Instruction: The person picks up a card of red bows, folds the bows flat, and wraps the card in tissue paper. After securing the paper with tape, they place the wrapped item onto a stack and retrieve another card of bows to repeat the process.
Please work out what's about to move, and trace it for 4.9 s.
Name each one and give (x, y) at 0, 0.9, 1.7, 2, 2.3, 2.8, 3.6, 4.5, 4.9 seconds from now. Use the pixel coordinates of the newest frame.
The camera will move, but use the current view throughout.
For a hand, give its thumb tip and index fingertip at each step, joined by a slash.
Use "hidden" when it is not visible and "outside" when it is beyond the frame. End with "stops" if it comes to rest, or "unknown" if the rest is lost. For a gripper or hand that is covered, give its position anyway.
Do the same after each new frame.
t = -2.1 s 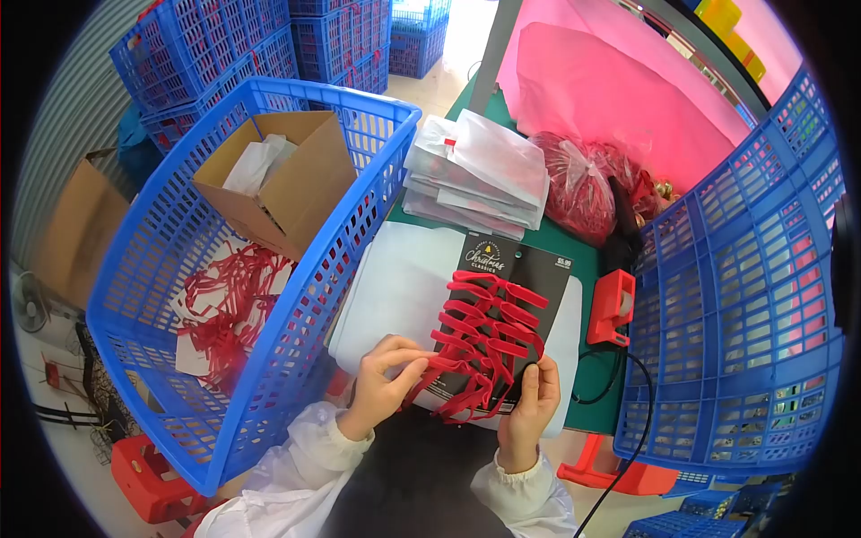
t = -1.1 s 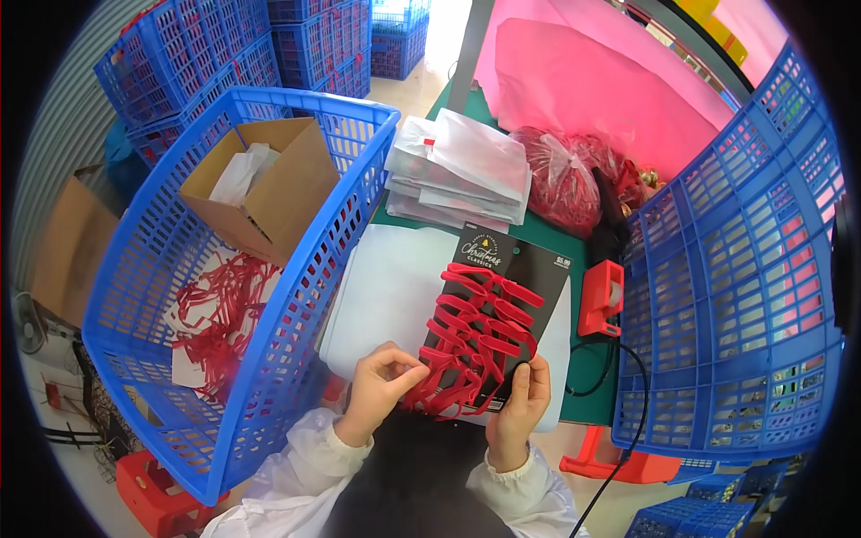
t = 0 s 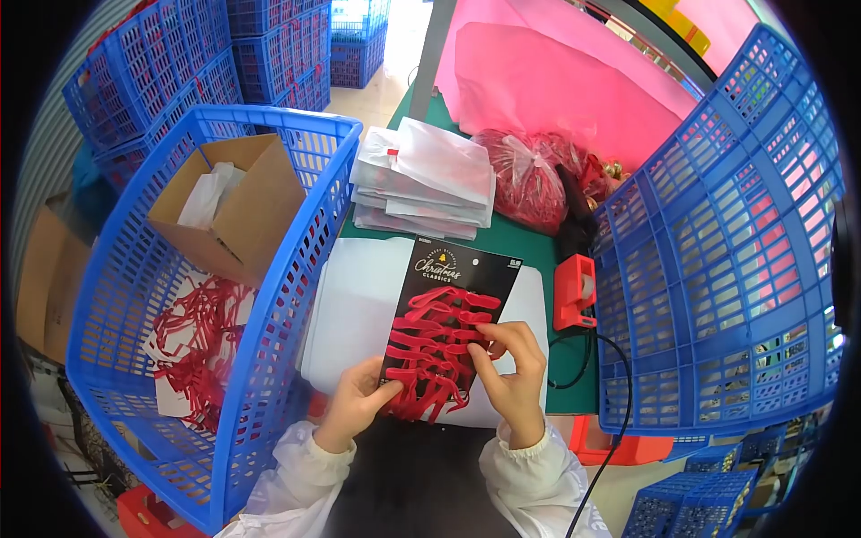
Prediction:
black card of red bows: (445, 331) (442, 329) (431, 320) (434, 323) (434, 325) (431, 321) (424, 314) (442, 321) (437, 316)
right hand: (474, 347)/(482, 331) (470, 346)/(480, 338) (463, 353)/(464, 342) (462, 353)/(466, 340) (458, 356)/(463, 347) (465, 350)/(469, 343) (458, 365)/(455, 351) (448, 361)/(462, 364) (474, 343)/(486, 353)

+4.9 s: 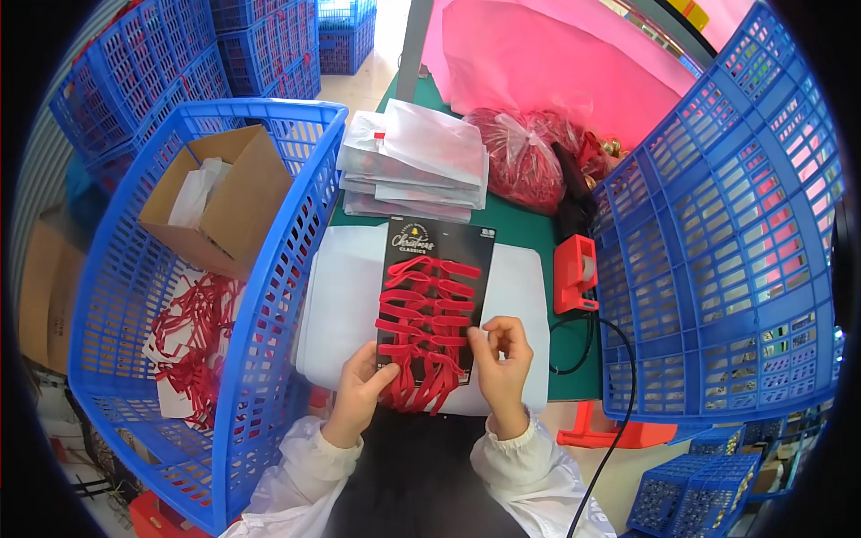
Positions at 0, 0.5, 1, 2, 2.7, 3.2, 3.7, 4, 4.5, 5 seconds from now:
black card of red bows: (429, 305) (410, 300) (403, 295) (369, 333) (371, 333) (380, 316) stops
white tissue paper sheet: (344, 296) (344, 296) (344, 296) (344, 296) (344, 296) (419, 279) (429, 343) (430, 337) (427, 333) (420, 329)
left hand: (395, 366)/(398, 346) (392, 359)/(390, 336) (407, 368)/(396, 345) (313, 386)/(307, 391) (304, 382)/(304, 383) (298, 355)/(301, 337) (316, 355)/(313, 331) (340, 353)/(321, 315) (372, 352)/(354, 308) (375, 349)/(350, 308)
right hand: (470, 331)/(483, 342) (432, 366)/(439, 355) (444, 362)/(418, 349) (435, 319)/(439, 340) (463, 349)/(470, 323) (487, 441)/(471, 376) (552, 367)/(555, 365) (548, 343)/(548, 353) (524, 320)/(538, 297) (467, 289)/(488, 250)

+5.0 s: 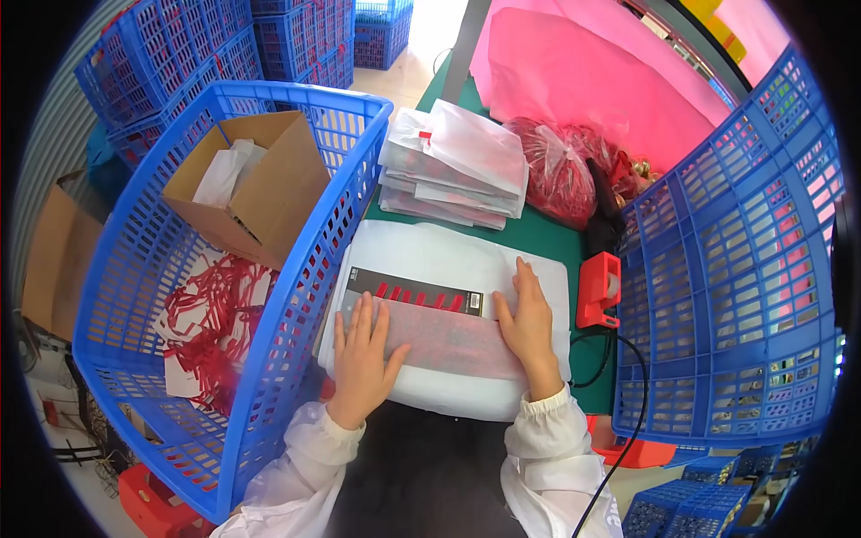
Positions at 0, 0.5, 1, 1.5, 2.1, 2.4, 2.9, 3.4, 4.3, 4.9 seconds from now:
piece of clear tape: hidden hidden hidden hidden hidden hidden hidden hidden (611, 323) (594, 336)
left hand: (402, 348)/(382, 304) (387, 338)/(379, 307) (378, 321)/(375, 292) (380, 324)/(382, 327) (381, 324)/(382, 326) (381, 323)/(380, 327) (381, 326)/(383, 326) (385, 341)/(384, 324) (377, 345)/(382, 323) (377, 347)/(381, 322)
right hand: (498, 296)/(522, 260) (476, 296)/(482, 277) (502, 339)/(505, 339) (532, 335)/(526, 304) (571, 329)/(572, 318) (593, 327)/(598, 318) (605, 335)/(610, 329) (539, 368)/(557, 339) (624, 321)/(619, 320) (603, 336)/(595, 334)

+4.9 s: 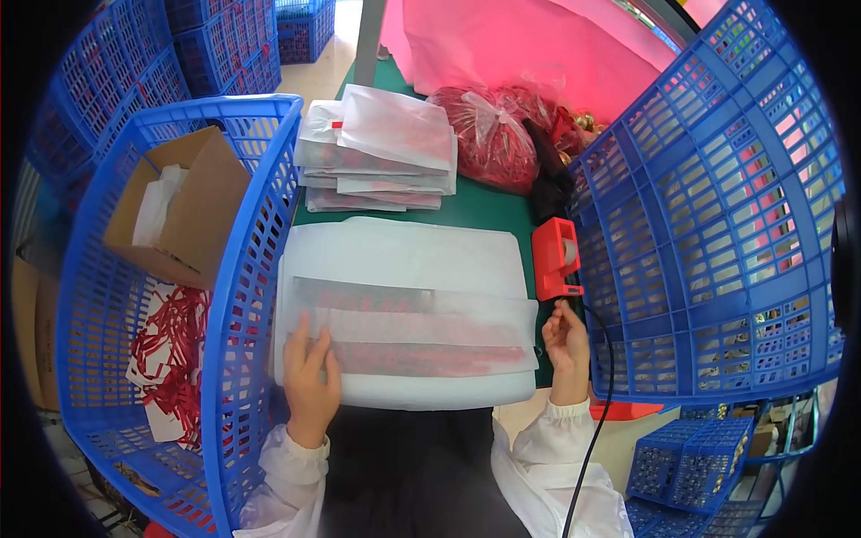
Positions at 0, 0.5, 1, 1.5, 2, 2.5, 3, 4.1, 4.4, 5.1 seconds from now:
black card of red bows: (366, 324) (366, 324) (366, 324) (366, 324) (366, 324) (366, 324) (366, 324) (356, 334) (356, 342) (387, 118)
white tissue paper sheet: (412, 330) (404, 327) (400, 331) (397, 330) (407, 333) (425, 333) (392, 327) (364, 340) (364, 348) (382, 114)
piece of clear tape: (557, 304) (356, 331) (349, 335) hidden hidden hidden hidden hidden hidden hidden
left hand: (327, 358)/(325, 332) (324, 356)/(321, 334) (324, 356)/(321, 335) (325, 355)/(325, 335) (342, 353)/(337, 332) (436, 381)/(427, 325) (420, 383)/(427, 352) (326, 368)/(317, 371) stops
right hand: (566, 302)/(558, 301) (353, 344)/(356, 324) (346, 349)/(353, 337) (487, 317)/(502, 284) (520, 312)/(526, 309) (521, 298)/(521, 309) (326, 312)/(334, 309) (353, 300)/(354, 279) (354, 311)/(373, 305) (403, 135)/(397, 137)

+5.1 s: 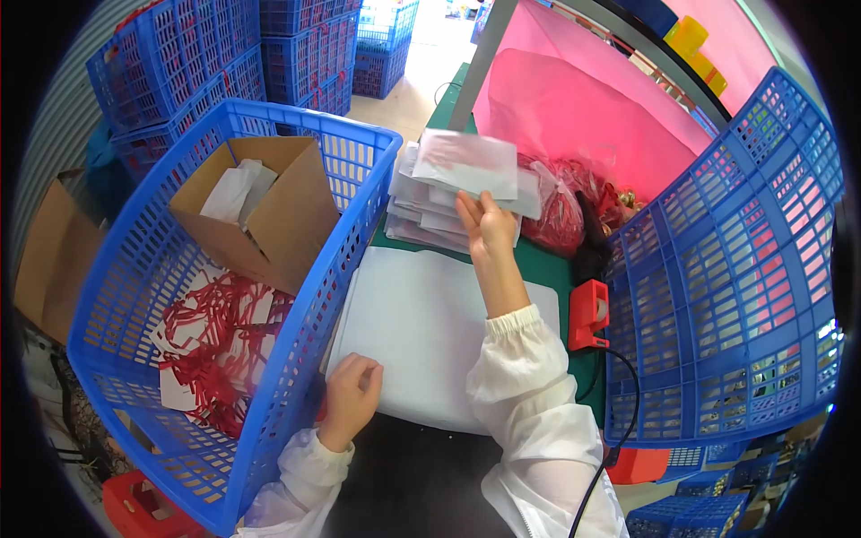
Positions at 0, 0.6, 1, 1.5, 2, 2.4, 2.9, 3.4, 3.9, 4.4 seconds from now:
black card of red bows: (199, 382) (199, 382) (199, 382) (199, 382) (203, 387) (204, 385) (121, 399) (103, 367) (324, 356) (393, 446)
left hand: (378, 369)/(374, 372) (360, 431)/(359, 425) (175, 375)/(173, 361) (175, 390)/(176, 388) (188, 408)/(184, 402) (181, 375)/(178, 374) (103, 360)/(100, 352) (115, 388)/(108, 382) (295, 498)/(296, 484) (365, 430)/(363, 413)
right hand: (487, 189)/(479, 190) (441, 298)/(433, 298) (440, 312)/(432, 312) (434, 318)/(427, 319) (434, 321)/(428, 320) (433, 321)/(427, 322) (432, 327)/(426, 328) (327, 288)/(319, 251) (409, 310)/(394, 287) (412, 415)/(400, 404)

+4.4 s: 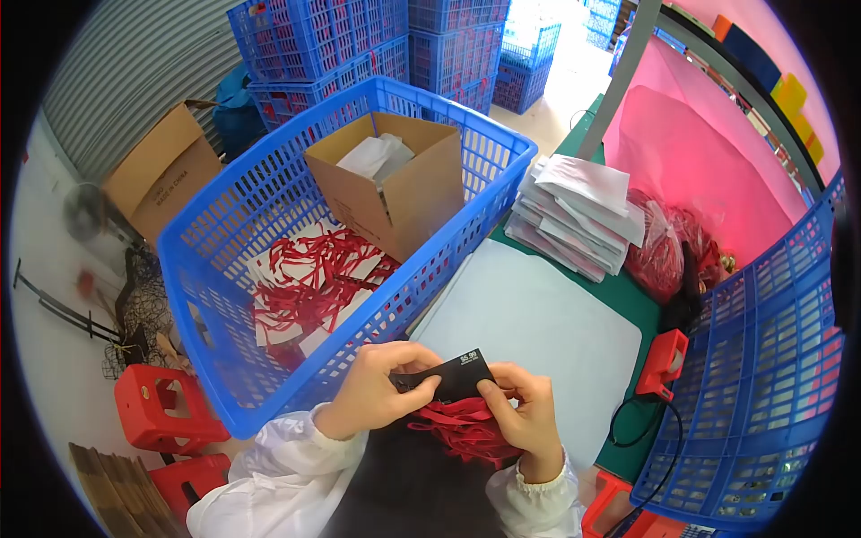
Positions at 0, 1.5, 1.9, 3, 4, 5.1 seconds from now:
black card of red bows: (455, 403) (493, 385) (510, 385) (536, 376) (557, 375) (559, 374)
left hand: (434, 382)/(439, 367) (471, 393)/(489, 383) (446, 362)/(452, 346) (507, 344)/(498, 336) (465, 361)/(466, 349) (510, 388)/(513, 375)
right hand: (481, 386)/(475, 372) (539, 367)/(536, 355) (567, 363)/(562, 354) (592, 360)/(589, 351) (616, 367)/(614, 357) (617, 368)/(615, 359)

